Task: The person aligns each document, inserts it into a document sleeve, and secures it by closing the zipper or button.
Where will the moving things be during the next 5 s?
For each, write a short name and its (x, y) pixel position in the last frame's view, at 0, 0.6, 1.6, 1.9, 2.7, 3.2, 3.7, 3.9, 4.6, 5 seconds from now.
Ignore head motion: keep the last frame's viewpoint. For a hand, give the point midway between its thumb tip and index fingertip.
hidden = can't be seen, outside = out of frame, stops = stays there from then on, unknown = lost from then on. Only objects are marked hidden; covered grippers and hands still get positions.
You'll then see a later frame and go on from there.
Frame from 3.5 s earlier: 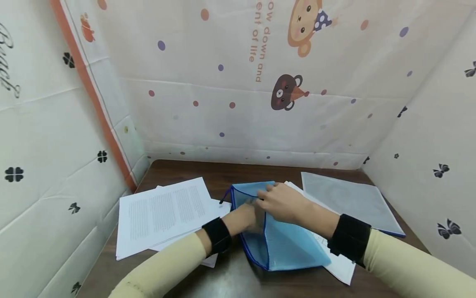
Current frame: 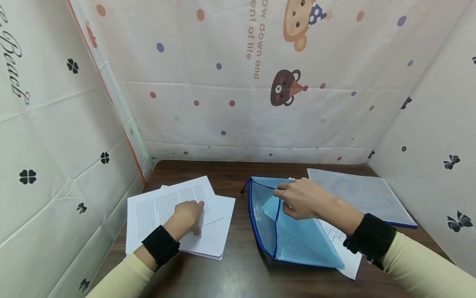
white document with printed text: (172, 212) (170, 204) (184, 175) (189, 165) (207, 162) (219, 181) (223, 203) (223, 208) (226, 204) (229, 206)
left hand: (199, 223) (196, 206) unknown

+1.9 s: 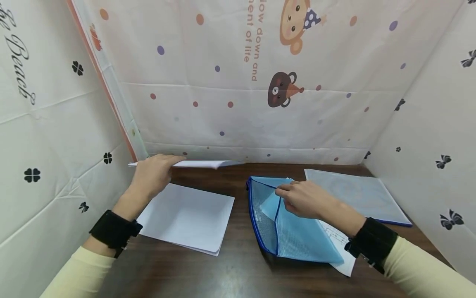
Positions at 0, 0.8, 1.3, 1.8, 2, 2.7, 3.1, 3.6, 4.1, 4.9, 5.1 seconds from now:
blue mesh zipper pouch: (292, 222) (292, 221) (292, 219) (290, 217) (291, 218) (293, 220) (293, 222) (287, 226) (286, 230) (292, 226) (292, 226)
white document with printed text: (189, 164) (206, 161) (217, 180) (221, 201) (221, 206) (224, 202) (227, 204) (226, 206) (228, 209) (241, 211) (240, 213)
left hand: (177, 163) (188, 168) (198, 183) (203, 195) (203, 198) (205, 195) (207, 199) (207, 201) (213, 204) (223, 210) (220, 209)
right hand: (284, 199) (284, 199) (283, 196) (281, 191) (281, 190) (280, 199) (275, 203) (265, 210) (261, 213) (267, 209) (267, 208)

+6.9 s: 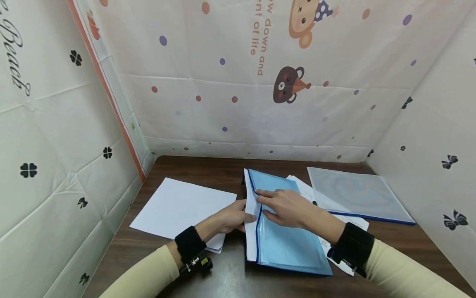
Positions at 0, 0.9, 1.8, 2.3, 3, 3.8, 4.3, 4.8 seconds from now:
white document with printed text: (274, 219) (281, 225) hidden hidden hidden hidden hidden hidden
blank white document: (184, 212) (184, 212) (190, 217) (190, 213) (186, 214) (184, 219) (195, 206) (202, 182)
left hand: (259, 213) (262, 217) (207, 195) (200, 197) (194, 197) (189, 190) (191, 178) (187, 172)

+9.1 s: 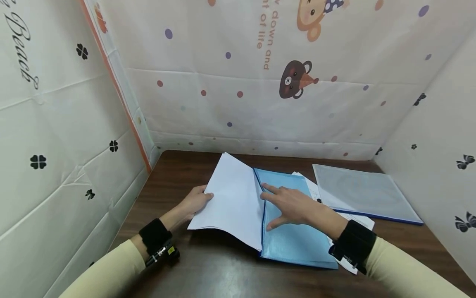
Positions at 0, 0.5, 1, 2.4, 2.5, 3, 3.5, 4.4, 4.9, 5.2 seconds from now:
blue mesh zipper pouch: (292, 219) (292, 219) (292, 218) (294, 222) (294, 223) (286, 224) (271, 227) (272, 224) (273, 208) (287, 200)
blank white document: (233, 201) (234, 205) (232, 215) (244, 212) (245, 212) (252, 215) (264, 221) (258, 212) (262, 203) (283, 196)
left hand: (214, 192) (215, 195) (219, 208) (233, 210) (234, 210) (243, 209) (258, 215) (228, 169) (237, 165) (245, 162)
right hand: (264, 216) (267, 224) (266, 221) (264, 221) (264, 217) (258, 208) (250, 205) (272, 196) (286, 182) (295, 170)

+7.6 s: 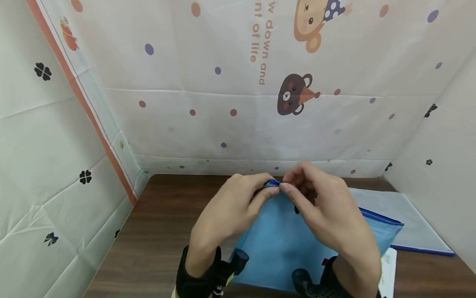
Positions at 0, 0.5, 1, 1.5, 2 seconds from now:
left hand: (278, 196) (277, 186) (272, 182) stops

